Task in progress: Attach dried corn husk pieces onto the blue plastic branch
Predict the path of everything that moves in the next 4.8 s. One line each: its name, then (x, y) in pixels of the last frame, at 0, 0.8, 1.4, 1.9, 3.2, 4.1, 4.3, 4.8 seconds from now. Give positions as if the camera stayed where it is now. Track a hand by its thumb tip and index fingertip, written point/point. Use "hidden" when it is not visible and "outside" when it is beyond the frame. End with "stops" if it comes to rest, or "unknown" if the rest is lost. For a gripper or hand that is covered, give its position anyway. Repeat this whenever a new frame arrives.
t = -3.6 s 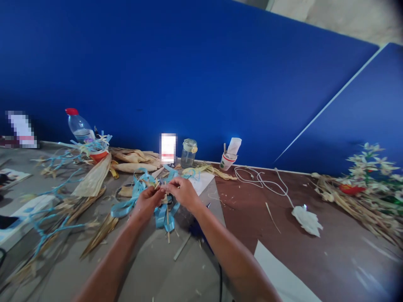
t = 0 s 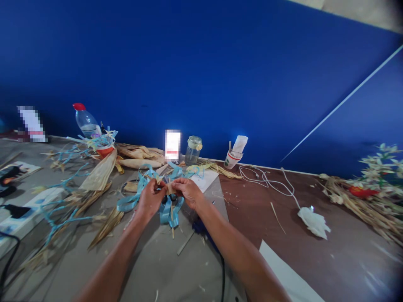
black-handled scissors: (169, 195) (169, 195) (169, 195) (169, 195) (162, 195) (181, 181) (181, 186) (176, 200)
flat dried corn husk piece: (169, 187) (167, 185) (166, 181) (167, 182) (161, 182) (162, 178) (162, 177) (158, 176)
left hand: (168, 187)/(163, 187) (168, 187)/(160, 184) (164, 179)/(164, 183) (168, 185)/(162, 183) (163, 182)/(160, 183) (162, 181)/(158, 181) (161, 179)/(156, 179) (161, 179)/(154, 177)
right hand: (171, 185)/(173, 186) (172, 185)/(174, 185) (169, 180)/(170, 181) (170, 180)/(171, 182) (162, 193)/(168, 189) (177, 189)/(177, 179) (178, 193)/(176, 185) (169, 211)/(166, 203)

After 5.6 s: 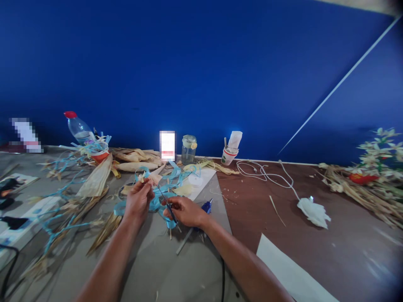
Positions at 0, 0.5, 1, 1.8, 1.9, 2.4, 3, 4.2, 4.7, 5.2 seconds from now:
black-handled scissors: (167, 204) (168, 204) (167, 203) (168, 200) (168, 200) (168, 201) (181, 189) (185, 183) (187, 181) (183, 182)
small corn husk flower: (142, 179) (146, 180) (148, 181) (149, 181) (149, 181) (148, 181) (154, 183) (160, 183) (165, 185) (169, 189)
left hand: (156, 182)/(152, 182) (159, 183)/(155, 184) (159, 181)/(156, 185) (161, 184)/(158, 185) (161, 184)/(158, 185) (160, 185)/(157, 186) (164, 186)/(162, 189) (170, 188)/(166, 190) (171, 191)/(163, 196) (172, 194)/(166, 198)
right hand: (161, 214)/(161, 213) (163, 214)/(160, 209) (160, 214)/(159, 209) (161, 210)/(160, 205) (161, 211)/(159, 205) (163, 211)/(160, 205) (169, 198)/(173, 187) (178, 190)/(180, 181) (178, 189)/(180, 177) (179, 188)/(179, 177)

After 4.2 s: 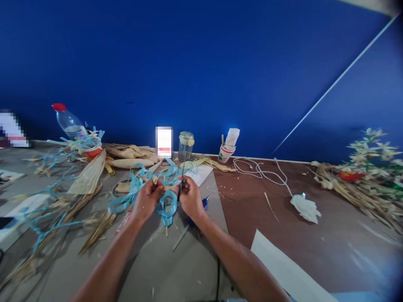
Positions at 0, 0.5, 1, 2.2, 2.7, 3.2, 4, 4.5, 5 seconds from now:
small corn husk flower: (156, 180) (161, 183) (166, 186) (157, 182) (154, 180) (157, 184) (158, 182) (165, 185) (158, 181)
left hand: (166, 186)/(162, 188) (167, 188)/(159, 194) (169, 192)/(162, 196) (165, 184)/(166, 184) (165, 185)/(161, 187) (167, 187)/(166, 187) (169, 186)/(166, 189) (173, 190)/(169, 192) (164, 186)/(161, 190)

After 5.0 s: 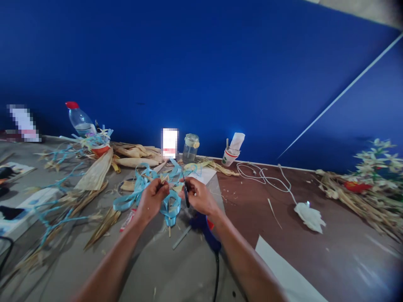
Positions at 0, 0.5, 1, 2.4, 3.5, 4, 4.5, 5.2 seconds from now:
black-handled scissors: (185, 189) (194, 194) (199, 179) (184, 183) (185, 194) (181, 195) (180, 196) (184, 192)
small corn husk flower: (164, 180) (162, 180) (169, 184) (165, 181) (155, 178) stops
left hand: (170, 186)/(167, 190) (168, 185)/(165, 187) (176, 191)/(172, 192) (174, 186)/(170, 189) (163, 182)/(161, 184) stops
right hand: (179, 193)/(179, 181) (196, 204)/(188, 196) (193, 184)/(191, 172) (181, 187)/(180, 177) (182, 205)/(181, 199) (181, 207)/(179, 203) (180, 207)/(179, 205) (180, 202)/(177, 198)

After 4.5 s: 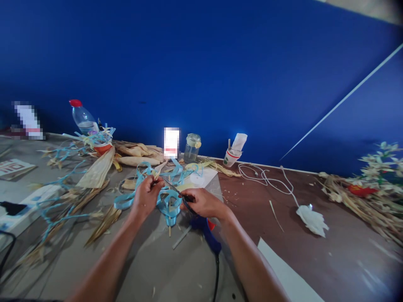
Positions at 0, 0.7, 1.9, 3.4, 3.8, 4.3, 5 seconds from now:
black-handled scissors: (181, 195) (185, 191) (197, 204) (198, 208) (200, 207) (199, 210) (198, 211)
small corn husk flower: (156, 178) (155, 177) (164, 181) (163, 181) (166, 184) (168, 186) (169, 187)
left hand: (164, 183)/(162, 183) (163, 181)/(161, 182) (169, 188)/(166, 191) (169, 187)/(166, 189) (171, 191)/(168, 194) (173, 196)/(169, 198) (173, 198)/(170, 200)
right hand: (181, 206)/(179, 205) (181, 201)/(178, 197) (202, 212)/(192, 213) (203, 221)/(199, 219) (205, 221)/(198, 217) (207, 222)/(198, 220) (205, 225)/(196, 221)

